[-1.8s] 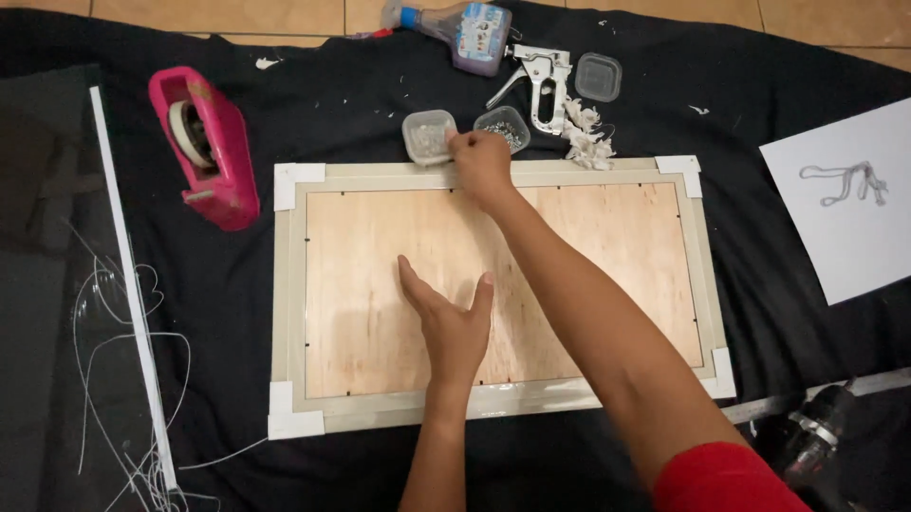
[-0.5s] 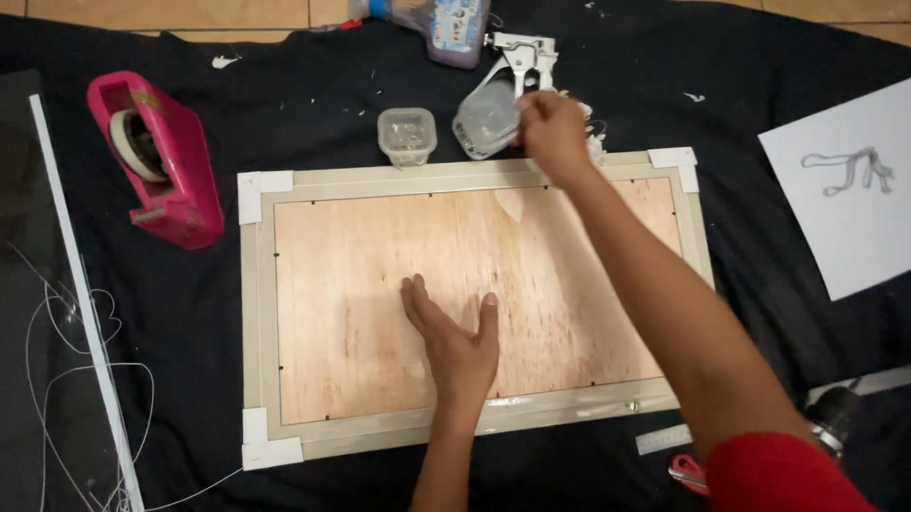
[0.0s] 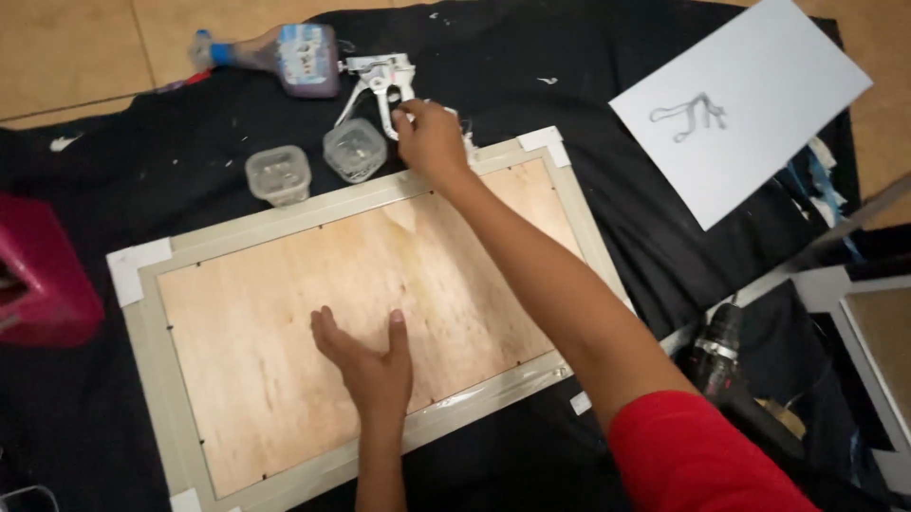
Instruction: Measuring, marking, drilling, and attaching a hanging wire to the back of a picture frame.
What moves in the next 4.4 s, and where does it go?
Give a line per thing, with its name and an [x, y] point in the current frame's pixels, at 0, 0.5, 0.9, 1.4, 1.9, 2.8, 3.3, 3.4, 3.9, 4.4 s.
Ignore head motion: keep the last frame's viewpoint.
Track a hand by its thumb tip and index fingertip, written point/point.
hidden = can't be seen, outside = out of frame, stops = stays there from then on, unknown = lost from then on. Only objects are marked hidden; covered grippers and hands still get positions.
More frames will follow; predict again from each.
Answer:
gray hanging wire: [692, 114] [695, 111] [676, 140] [528, 404] [544, 383] [558, 375] [551, 377] [551, 377] [546, 378] [560, 355]
left hand: [398, 318]/[324, 309] [421, 312]/[352, 299] [425, 314]/[353, 297] [482, 335]/[491, 317] [503, 355]/[505, 318] [548, 375]/[548, 371] [538, 379]/[540, 384] [544, 377]/[545, 384] [537, 382]/[543, 388] [626, 465]/[609, 461]
right hand: [402, 113]/[404, 109] [671, 147]/[666, 138] [709, 136]/[699, 126] [599, 388]/[575, 375] [533, 390]/[534, 367] [550, 373]/[545, 363] [553, 380]/[549, 377] [552, 380]/[548, 376] [552, 381]/[547, 379] [564, 364]/[565, 368]

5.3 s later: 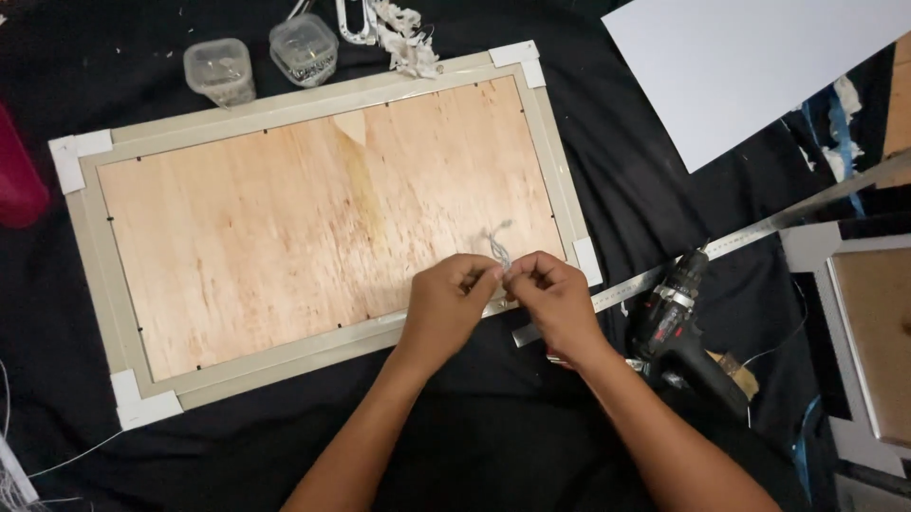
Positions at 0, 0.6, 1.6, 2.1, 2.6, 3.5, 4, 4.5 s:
gray hanging wire: [501, 256] [496, 270] [486, 260] [485, 263] [494, 260] [514, 294] [501, 224] [471, 226]
left hand: [499, 275]/[500, 269] [500, 275]/[505, 295] [497, 267]/[504, 283] [498, 273]/[501, 288] [508, 278]/[507, 283] [511, 282]/[515, 298] [321, 207]/[332, 215] [165, 252]/[155, 254]
right hand: [508, 279]/[506, 278] [510, 285]/[510, 285] [504, 278]/[504, 275] [507, 282]/[504, 281] [517, 278]/[517, 284] [535, 267]/[533, 268] [691, 223]/[687, 221] [794, 196]/[783, 180]

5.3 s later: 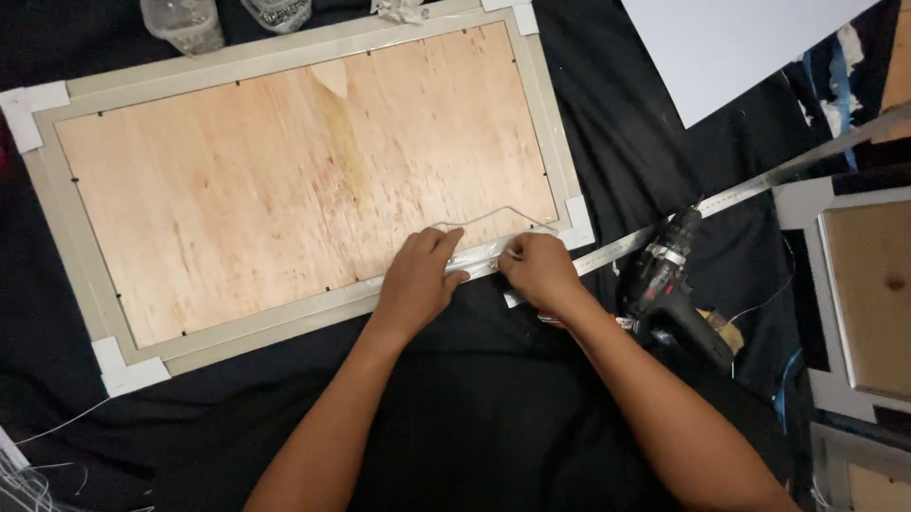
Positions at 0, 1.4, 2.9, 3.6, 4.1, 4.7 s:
gray hanging wire: [491, 215] [492, 222] [488, 194] [467, 219] [463, 231] [468, 245]
left hand: [465, 272]/[462, 231] [458, 245]/[460, 213] [443, 233]/[460, 240] [470, 242]/[470, 251] [494, 287]/[475, 304] [475, 238]/[468, 242]
right hand: [499, 256]/[505, 255] [503, 231]/[491, 233] [529, 218]/[549, 213] [475, 247]/[468, 238] [467, 256]/[460, 261] [474, 263]/[469, 263]

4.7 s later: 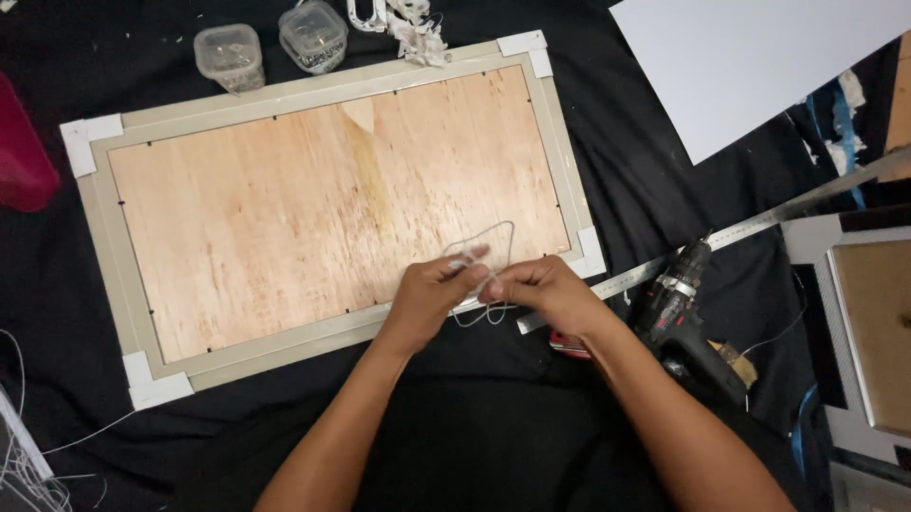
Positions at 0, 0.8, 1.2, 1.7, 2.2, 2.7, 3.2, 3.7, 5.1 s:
gray hanging wire: [481, 270] [468, 197] [487, 175] [485, 182] [487, 179] [493, 174] [501, 178] [488, 166] [541, 215]
left hand: [489, 264]/[482, 268] [416, 36]/[417, 46] [440, 21]/[445, 45] [439, 28]/[418, 53] [434, 29]/[421, 7] [451, 28]/outside [524, 304]/[515, 286] [511, 302]/[503, 286] [433, 243]/[438, 242]
right hand: [487, 288]/[481, 288] [537, 307]/[541, 313] [542, 300]/[550, 312] [559, 309]/[556, 321] [568, 312]/[561, 322] [542, 286]/[549, 289] [535, 270]/[521, 262] [535, 263]/[529, 262] [668, 200]/[656, 189]

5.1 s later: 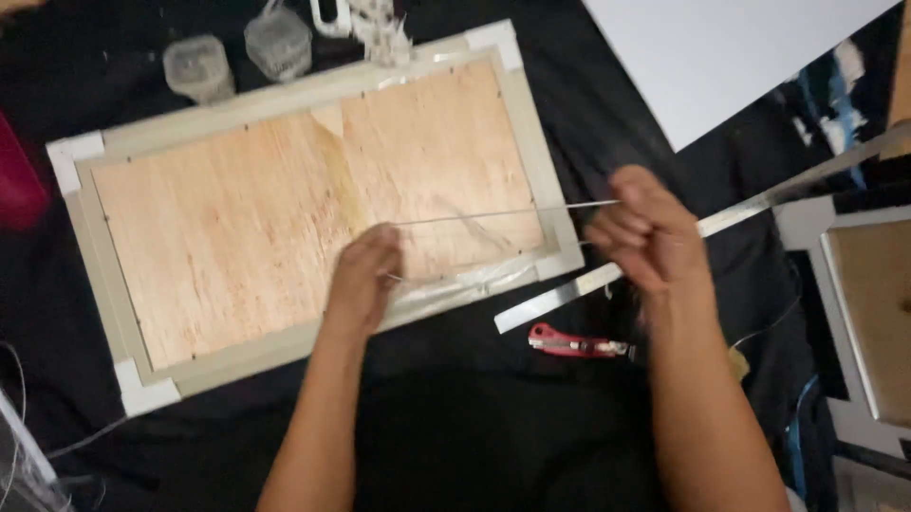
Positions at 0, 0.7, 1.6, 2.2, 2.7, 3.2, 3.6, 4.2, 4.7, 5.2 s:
gray hanging wire: [498, 213] [500, 88] [484, 82] [484, 85] [486, 88] [488, 96] [422, 236] [476, 300] [509, 284] [500, 294]
left hand: [397, 246]/[402, 245] [447, 152]/[407, 118] [479, 303]/[476, 277] [480, 299]/[480, 287] [477, 290]/[477, 292] [476, 293]/[470, 294] [415, 313]/[410, 287] [436, 300]/[443, 311] [469, 335]/[478, 335] [454, 326]/[457, 312]
right hand: [622, 191]/[610, 180] [613, 219]/[604, 222] [510, 286]/[516, 289] [500, 289]/[503, 290] [504, 285]/[502, 283] [498, 294]/[497, 287] [547, 303]/[553, 302] [555, 327]/[576, 312] [482, 300]/[488, 316] [483, 298]/[478, 309]

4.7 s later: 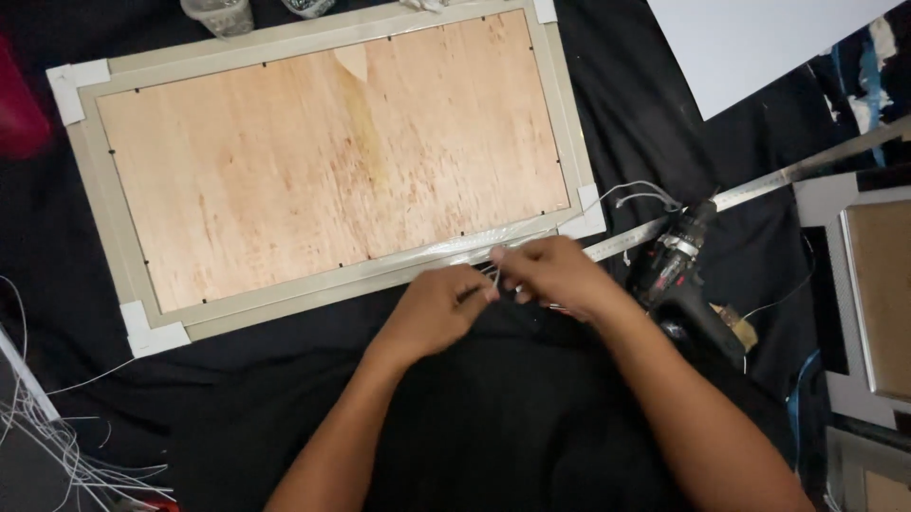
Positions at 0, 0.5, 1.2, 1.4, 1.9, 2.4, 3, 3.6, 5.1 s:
gray hanging wire: [534, 239] [523, 249] [516, 254] [515, 256] [512, 257] [521, 251] [514, 241] [498, 252] [495, 262]
left hand: [492, 288]/[500, 289] [474, 280]/[475, 268] [485, 271]/[482, 277] [488, 269]/[486, 274] [495, 270]/[492, 283] [471, 262]/[475, 264] [493, 272]/[489, 270] [476, 267]/[477, 271] [482, 265]/[480, 265]
right hand: [505, 255]/[507, 273] [506, 252]/[500, 263] [449, 348]/[451, 351] [444, 359]/[442, 363] [453, 392]/[454, 395] [572, 266]/[577, 279] [512, 196]/[496, 185] [492, 245]/[503, 253] [483, 280]/[494, 266]

